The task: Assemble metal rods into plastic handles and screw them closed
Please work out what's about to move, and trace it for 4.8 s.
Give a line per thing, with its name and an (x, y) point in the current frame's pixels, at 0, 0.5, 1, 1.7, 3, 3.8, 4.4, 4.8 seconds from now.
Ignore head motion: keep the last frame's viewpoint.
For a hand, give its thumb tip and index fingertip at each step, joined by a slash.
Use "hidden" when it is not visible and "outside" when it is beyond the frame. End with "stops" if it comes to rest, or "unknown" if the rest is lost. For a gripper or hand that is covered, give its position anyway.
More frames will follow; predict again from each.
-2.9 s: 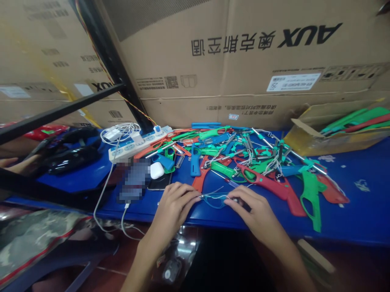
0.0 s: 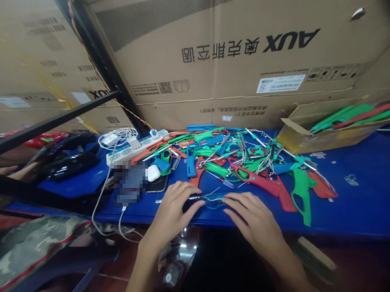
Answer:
metal rod with green collar and wires: (186, 199) (177, 199) (175, 200) (173, 202) (174, 206) (173, 207) (178, 206) (178, 208)
left hand: (203, 201)/(203, 195) (215, 196)/(214, 197) (214, 194)/(215, 197) (214, 196)/(216, 196) (213, 199)/(215, 194) (208, 201)/(212, 198) (210, 211)/(213, 204) (212, 211)/(215, 205)

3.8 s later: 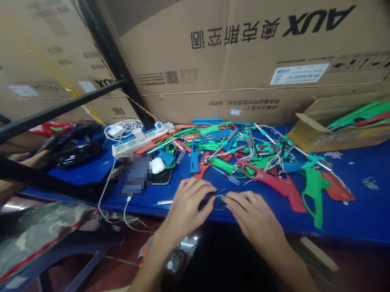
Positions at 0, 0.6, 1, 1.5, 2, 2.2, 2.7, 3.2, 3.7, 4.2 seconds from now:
metal rod with green collar and wires: (177, 201) (182, 200) (182, 202) (183, 202) (197, 198) (197, 198) (197, 198) (197, 198) (197, 198) (194, 195)
blue plastic handle half-shell: (221, 202) (224, 201) (225, 203) (225, 202) (227, 199) (229, 199) (231, 196) (243, 194) (243, 194) (236, 197)
small green plastic trigger piece: hidden hidden hidden hidden hidden hidden hidden hidden (245, 209) (221, 195)
left hand: (213, 197)/(217, 193) (214, 207)/(218, 200) (216, 207)/(219, 201) (217, 205)/(219, 199) (221, 200)/(220, 181) (212, 150)/(214, 149) (209, 139)/(212, 140) (229, 181)/(236, 178) (238, 207)/(245, 195) (216, 194)/(218, 194)
right hand: (231, 206)/(223, 199) (231, 204)/(226, 196) (232, 200)/(228, 198) (232, 201)/(230, 194) (232, 200)/(231, 194) (233, 199)/(232, 191) (232, 198)/(233, 193) (245, 203)/(243, 187) (252, 209)/(246, 208) (241, 201)/(237, 195)

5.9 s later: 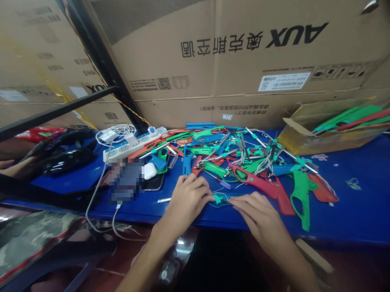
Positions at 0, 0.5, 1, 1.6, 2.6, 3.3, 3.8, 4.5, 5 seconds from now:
left hand: (216, 196)/(212, 197) (216, 197)/(213, 197) (215, 196)/(214, 198) (210, 193)/(216, 197) (212, 193)/(217, 195) (216, 202)/(218, 195) (213, 201)/(213, 183) (200, 198)/(204, 198) (201, 201)/(209, 198)
right hand: (239, 207)/(227, 203) (241, 207)/(227, 204) (242, 207)/(227, 204) (241, 206)/(228, 206) (241, 206)/(226, 205) (238, 208)/(229, 203) (224, 220)/(221, 199) (232, 210)/(221, 202) (231, 211)/(222, 202)

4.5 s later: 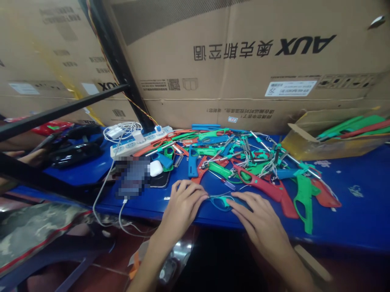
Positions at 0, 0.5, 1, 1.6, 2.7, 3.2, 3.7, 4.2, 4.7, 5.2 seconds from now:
metal rod with green collar and wires: (188, 197) (187, 200) (186, 203) (186, 204) (191, 203) stops
blue plastic handle half-shell: (229, 204) (229, 205) (229, 206) (228, 206) (254, 205) stops
small green plastic trigger piece: (224, 202) (225, 202) (225, 203) (225, 204) hidden hidden hidden hidden (232, 209) (228, 206)
left hand: (206, 196)/(209, 197) (207, 200)/(214, 197) (204, 201)/(214, 200) (207, 202)/(213, 196) (209, 207)/(211, 199) (208, 205)/(213, 201) (209, 208)/(214, 202) (210, 208)/(216, 201) (213, 209)/(218, 201) (214, 209)/(218, 203)
right hand: (237, 210)/(226, 201) (235, 211)/(226, 201) (235, 212)/(226, 203) (235, 211)/(227, 202) (216, 202)/(212, 206) (218, 202)/(214, 205) (216, 204)/(214, 208) (215, 203)/(216, 200) (237, 217)/(231, 214) (235, 218)/(229, 213)

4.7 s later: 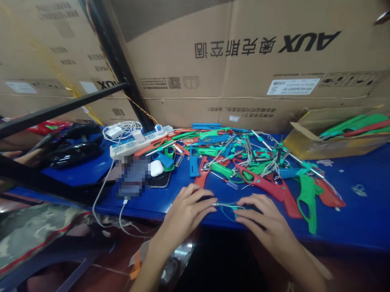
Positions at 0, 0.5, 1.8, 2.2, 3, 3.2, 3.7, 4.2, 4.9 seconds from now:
metal rod with green collar and wires: (195, 204) (194, 205) (186, 203) (187, 203) (189, 206) (188, 206) (188, 206) (188, 205) (193, 197)
blue plastic handle half-shell: (235, 212) (235, 212) (235, 212) (235, 205) (237, 205) (237, 205) (238, 205) (238, 204) (241, 200)
small green plastic trigger piece: (235, 209) (230, 207) (226, 201) (226, 198) (228, 201) (229, 201) (229, 201) (229, 202) (231, 198)
left hand: (215, 210)/(220, 202) (216, 210)/(220, 203) (206, 200)/(211, 193) (208, 201)/(211, 199) (219, 197)/(213, 200) (218, 197)/(217, 198) (218, 199)/(221, 200) (219, 201)/(220, 201) (224, 193)/(221, 184)
right hand: (240, 218)/(234, 215) (237, 219)/(231, 213) (233, 220)/(228, 201) (231, 215)/(226, 195) (233, 210)/(228, 198) (233, 210)/(230, 198) (233, 210)/(233, 197) (232, 209)/(233, 199) (235, 207)/(237, 192)

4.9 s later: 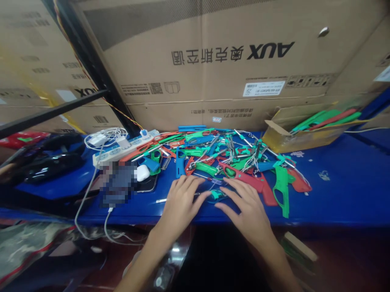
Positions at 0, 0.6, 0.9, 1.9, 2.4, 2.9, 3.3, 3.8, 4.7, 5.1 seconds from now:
small clear plastic cartridge: hidden hidden hidden (180, 125) (173, 119) (184, 125) (198, 139) (214, 147) (214, 151) (212, 152)
left hand: (208, 191)/(205, 183) (189, 146)/(190, 147) (193, 148)/(197, 149) (178, 129)/(179, 129) (171, 124)/(173, 123) (183, 129)/(185, 127) (197, 140)/(200, 137) (214, 151)/(213, 146) (215, 154)/(218, 147) (215, 155)/(216, 150)
right hand: (218, 203)/(220, 189) (226, 196)/(225, 184) (226, 196)/(225, 185) (305, 137)/(298, 155) (296, 137)/(305, 151) unknown

